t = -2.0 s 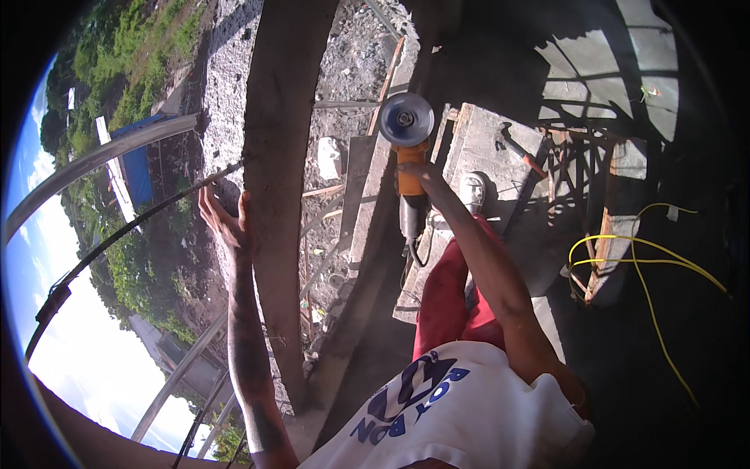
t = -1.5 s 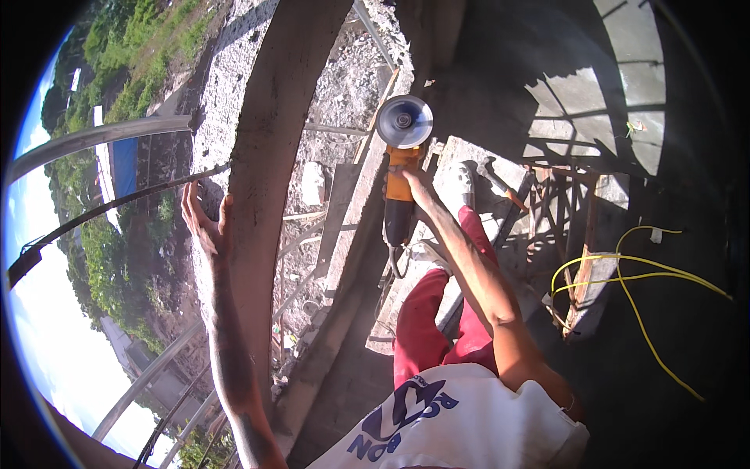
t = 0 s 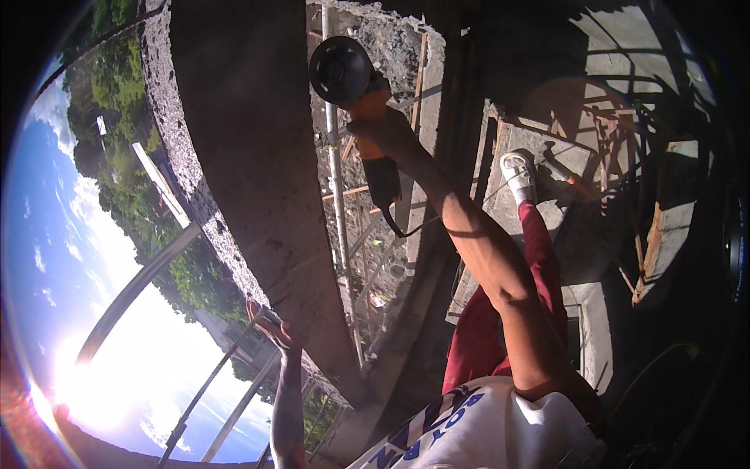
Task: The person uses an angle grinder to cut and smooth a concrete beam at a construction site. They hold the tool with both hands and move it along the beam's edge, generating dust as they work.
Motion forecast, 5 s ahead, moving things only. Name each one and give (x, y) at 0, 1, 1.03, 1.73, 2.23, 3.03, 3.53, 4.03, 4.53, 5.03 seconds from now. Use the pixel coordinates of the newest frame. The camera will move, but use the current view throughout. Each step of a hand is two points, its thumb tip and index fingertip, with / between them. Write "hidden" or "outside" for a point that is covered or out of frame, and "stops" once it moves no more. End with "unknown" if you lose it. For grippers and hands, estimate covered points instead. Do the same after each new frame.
orange angle grinder: (366, 115) (367, 107) (367, 106) (370, 112) (372, 132) (459, 238) (424, 195) (383, 124) (382, 119) (384, 124)
right hand: (349, 131)/(357, 119) (350, 119)/(360, 110) (351, 119)/(360, 110) (352, 124)/(360, 116) (358, 146)/(363, 138) (450, 253)/(447, 242) (417, 210)/(415, 202) (376, 141)/(378, 137) (375, 136)/(377, 137) (378, 141)/(380, 139)

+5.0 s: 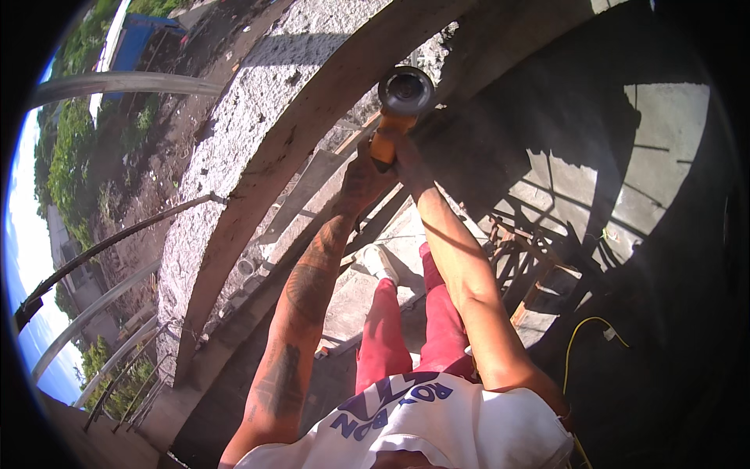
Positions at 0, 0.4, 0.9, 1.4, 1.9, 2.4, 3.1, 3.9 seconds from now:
orange angle grinder: (395, 124) (385, 136) (370, 153) (359, 167) (348, 179) (356, 226) (351, 286) (343, 284)
left hand: (399, 171)/(369, 138) (391, 182)/(359, 149) (380, 197)/(350, 166) (370, 208)/(339, 180) (361, 221)/(330, 194) (359, 272)/(336, 238) (357, 336)/(347, 294) (336, 304)/(347, 284)
right hand: (382, 132)/(378, 131) (373, 144)/(370, 141) (359, 163)/(359, 158) (348, 175)/(347, 172) (338, 189)/(339, 183) (349, 237)/(350, 225) (350, 303)/(353, 282) (347, 298)/(353, 296)

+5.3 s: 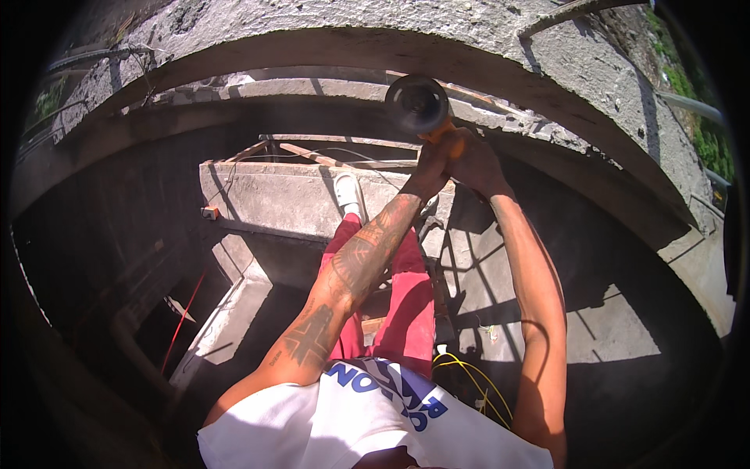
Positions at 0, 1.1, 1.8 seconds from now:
orange angle grinder: (438, 131) (451, 132) (459, 132)
left hand: (456, 136)/(454, 129) (468, 130)/(468, 132) (476, 135)/(473, 133)
right hand: (440, 158)/(452, 140) (456, 161)/(462, 154) (462, 156)/(467, 151)

